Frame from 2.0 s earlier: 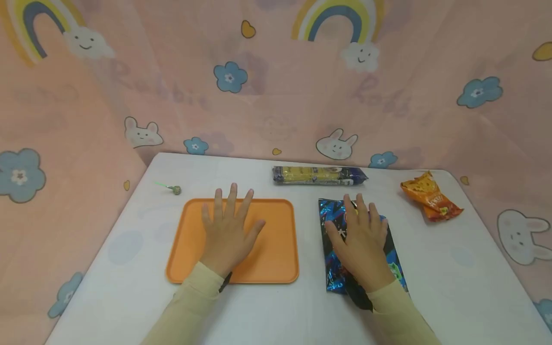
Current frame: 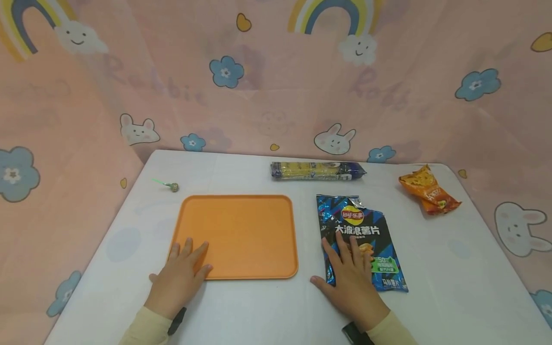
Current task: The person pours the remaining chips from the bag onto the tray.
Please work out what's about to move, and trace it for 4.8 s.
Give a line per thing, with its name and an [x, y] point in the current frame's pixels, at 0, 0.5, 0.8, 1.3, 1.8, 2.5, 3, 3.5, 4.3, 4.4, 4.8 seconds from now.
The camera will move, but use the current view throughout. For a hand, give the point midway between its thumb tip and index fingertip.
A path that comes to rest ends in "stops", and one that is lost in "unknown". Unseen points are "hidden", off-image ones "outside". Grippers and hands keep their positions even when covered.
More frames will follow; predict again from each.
blue Lay's chip bag: [360, 241] [360, 241] [360, 242] [362, 240] [367, 215] [334, 202] [270, 195] [242, 188] [246, 204] [247, 207] [253, 203]
right hand: [323, 257] [326, 255] [328, 250] [340, 240] [388, 225] [367, 196] [302, 179] [275, 177] unknown

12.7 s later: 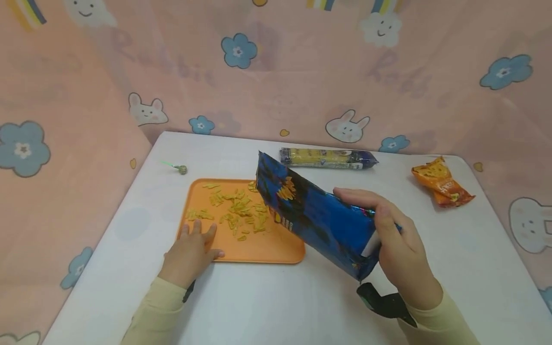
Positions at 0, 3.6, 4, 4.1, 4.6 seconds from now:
blue Lay's chip bag: [317, 215] hidden [273, 202] [270, 196] [276, 199]

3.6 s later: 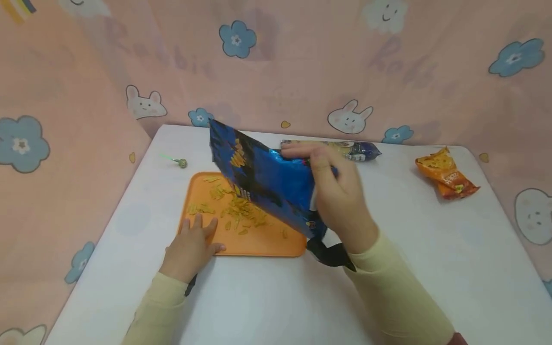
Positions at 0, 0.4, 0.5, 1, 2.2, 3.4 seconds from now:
blue Lay's chip bag: hidden [274, 198] [270, 191] [277, 194] [374, 203] hidden

